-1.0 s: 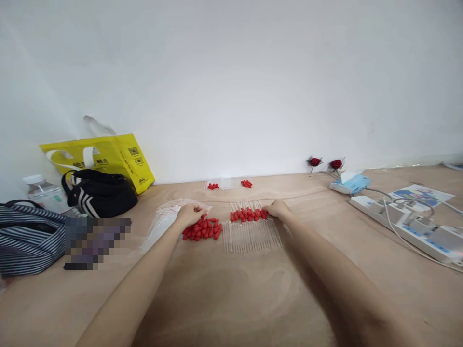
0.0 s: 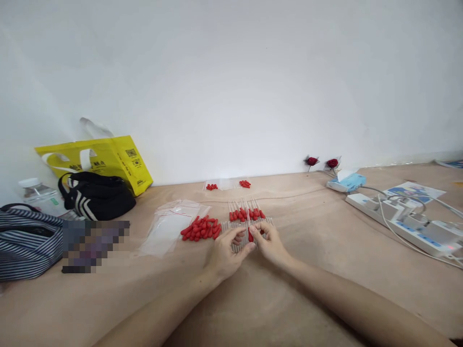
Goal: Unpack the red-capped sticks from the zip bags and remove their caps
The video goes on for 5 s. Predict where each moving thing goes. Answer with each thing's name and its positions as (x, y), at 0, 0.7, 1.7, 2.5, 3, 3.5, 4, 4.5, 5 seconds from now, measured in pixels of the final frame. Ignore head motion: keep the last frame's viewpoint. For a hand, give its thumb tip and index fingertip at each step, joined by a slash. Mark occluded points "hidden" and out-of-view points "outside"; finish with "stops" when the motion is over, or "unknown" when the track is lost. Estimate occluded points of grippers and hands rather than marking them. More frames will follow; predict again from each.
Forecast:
clear stick: (248, 218) (251, 247) (259, 233) hidden hidden hidden hidden hidden hidden
red cap: (250, 236) (239, 248) (218, 231) hidden hidden hidden hidden hidden hidden
clear stick: hidden hidden hidden hidden hidden (262, 202) (260, 230) (251, 247) (249, 254)
red cap: hidden hidden (261, 215) (261, 215) (261, 215) (264, 208) (244, 238) (238, 246) (240, 254)
left hand: (249, 243)/(248, 232) (236, 252)/(241, 247) (214, 233)/(218, 228) (180, 220)/(183, 224) (178, 220)/(182, 223) (200, 228)/(202, 226) (247, 245)/(248, 233) (235, 247)/(238, 247) (237, 254)/(240, 259)
right hand: (250, 228)/(250, 237) (250, 248)/(247, 245) (262, 237)/(256, 234) (226, 242)/(232, 239) (261, 211)/(263, 211) (264, 211)/(263, 211) (248, 239)/(248, 237) (252, 249)/(246, 243) (254, 253)/(252, 256)

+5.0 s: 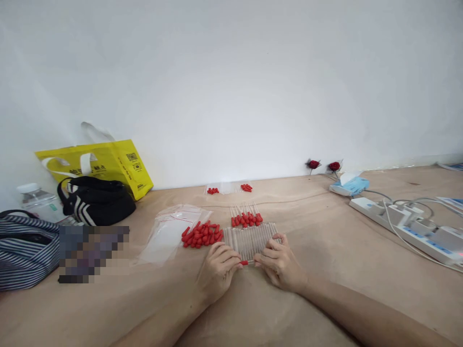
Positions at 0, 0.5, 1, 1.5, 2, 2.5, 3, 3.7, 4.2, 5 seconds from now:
clear stick: (253, 262) (270, 252) (251, 233) hidden hidden hidden hidden hidden hidden hidden
red cap: (244, 263) (230, 259) (192, 220) hidden hidden hidden hidden hidden hidden hidden
clear stick: hidden hidden hidden hidden hidden hidden (267, 215) (255, 255) (252, 268) (259, 234)
red cap: hidden hidden hidden hidden hidden hidden (270, 236) (243, 254) (242, 269) (186, 229)
left hand: (241, 262)/(244, 267) (226, 260)/(232, 261) (192, 222)/(192, 216) (189, 225)/(189, 228) (213, 241)/(215, 243) (231, 259)/(225, 269) (237, 261)/(237, 265) (243, 257)/(245, 254) (241, 268)/(241, 273) (184, 232)/(188, 224)
right hand: (258, 261)/(256, 264) (275, 254)/(269, 254) (252, 233)/(246, 230) (236, 243)/(240, 243) (262, 212)/(263, 214) (255, 216)/(259, 216) (267, 227)/(264, 226) (258, 256)/(251, 253) (256, 270)/(255, 271) (266, 241)/(256, 236)

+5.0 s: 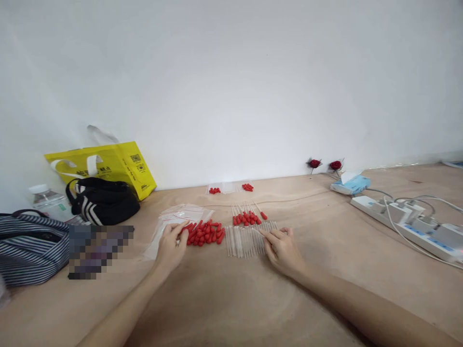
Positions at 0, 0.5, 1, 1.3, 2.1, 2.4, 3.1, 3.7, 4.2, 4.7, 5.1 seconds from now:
clear stick: (258, 207) (258, 207) hidden hidden (273, 221) (262, 248) (254, 265) (267, 236) hidden hidden hidden
red cap: (263, 215) (263, 215) (266, 211) (266, 214) (265, 222) (245, 252) (245, 266) (206, 234) (191, 228) hidden hidden
left hand: (187, 230)/(191, 223) (196, 227)/(191, 219) (240, 282)/(249, 257) (250, 284)/(262, 260) (244, 263)/(252, 247) (247, 255)/(248, 248) (243, 266)/(244, 272) (204, 240)/(209, 232) (199, 220)/(196, 218) (234, 261)/(237, 261) (232, 261)/(234, 262)
right hand: (267, 239)/(257, 234) (243, 240)/(241, 240) (260, 212)/(261, 216) (257, 215)/(264, 211) (265, 215)/(266, 217) (252, 253)/(257, 250) (257, 268)/(256, 270) (274, 241)/(265, 237) (248, 235)/(246, 235) (253, 219)/(253, 222) (247, 212)/(249, 219)

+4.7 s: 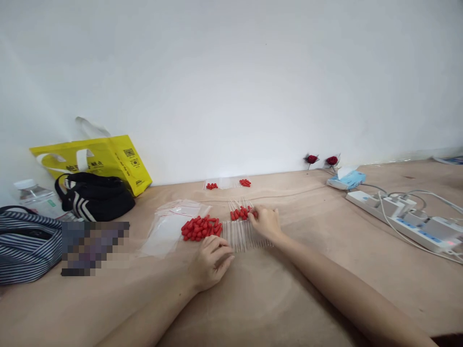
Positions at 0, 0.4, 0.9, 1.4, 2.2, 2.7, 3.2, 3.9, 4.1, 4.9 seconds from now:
clear stick: hidden (243, 204) (256, 230) (245, 235) (247, 257) (253, 252) (254, 229) hidden hidden hidden
red cap: hidden (248, 208) (245, 228) (228, 242) (239, 257) (229, 253) hidden hidden hidden hidden
left hand: (231, 256)/(234, 255) (229, 256)/(231, 257) (244, 232)/(248, 237) (232, 243)/(230, 245) (237, 257)/(234, 265) (229, 255)/(229, 262) (209, 224)/(213, 215) (251, 260)/(245, 227) (254, 255)/(249, 225) (256, 250)/(249, 226)
right hand: (250, 214)/(250, 217) (244, 207)/(246, 214) (250, 232)/(249, 237) (257, 246)/(254, 235) (252, 256)/(251, 258) (260, 253)/(257, 256) (257, 230)/(253, 232) (241, 240)/(242, 237) (253, 220)/(251, 224) (250, 207)/(252, 213)

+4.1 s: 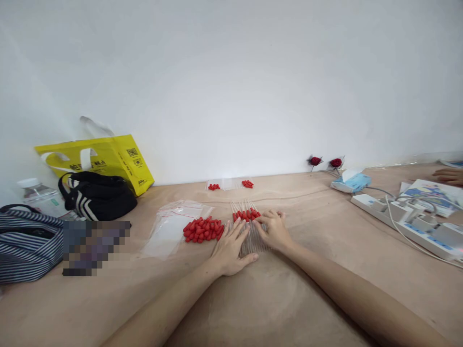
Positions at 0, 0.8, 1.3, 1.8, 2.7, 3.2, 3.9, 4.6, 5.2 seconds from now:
clear stick: hidden (249, 204) (248, 235) (246, 254) (232, 231) (254, 231) hidden hidden hidden
red cap: hidden (253, 209) (264, 237) (256, 254) (282, 221) (280, 220) hidden hidden (283, 219)
clear stick: hidden hidden hidden hidden hidden hidden (254, 206) (248, 227) (244, 249)
red cap: hidden hidden hidden hidden hidden hidden (260, 215) (265, 231) (256, 248)
left hand: (257, 258)/(252, 227) (259, 253)/(252, 228) (236, 248)/(239, 231) (243, 253)/(245, 256) (228, 236)/(233, 237) (251, 229)/(253, 223) (237, 230)/(237, 232) (229, 241)/(231, 227) (242, 248)/(243, 250)
right hand: (256, 222)/(254, 226) (253, 209)/(254, 215) (269, 239)/(264, 238) (257, 259)/(253, 253) (281, 223)/(278, 221) (279, 211)/(280, 215) (259, 216)/(263, 219) (269, 233)/(269, 234) (262, 250)/(258, 248)

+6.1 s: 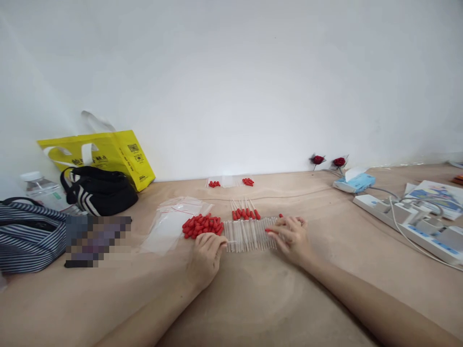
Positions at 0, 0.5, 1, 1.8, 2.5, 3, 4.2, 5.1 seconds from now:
clear stick: (230, 242) (254, 218) (262, 229) hidden hidden hidden hidden hidden
red cap: (270, 230) (288, 216) stops
clear stick: hidden hidden hidden (253, 205) (238, 232) (243, 248) (232, 220) (246, 211)
red cap: hidden hidden hidden (258, 214) (260, 235) (251, 248) (288, 206) (290, 215)
left hand: (223, 244)/(226, 246) (254, 223)/(256, 226) (261, 225)/(261, 221) (226, 240)/(220, 248) (220, 234)/(223, 221) (243, 248)/(246, 247) (228, 220)/(233, 222) (250, 224)/(250, 222)
right hand: (273, 232)/(268, 230) (291, 207)/(289, 215) (290, 211)/(289, 218) (256, 214)/(261, 217) (263, 239)/(259, 234) (256, 250)/(249, 246) (287, 208)/(286, 208) (288, 210)/(288, 218)

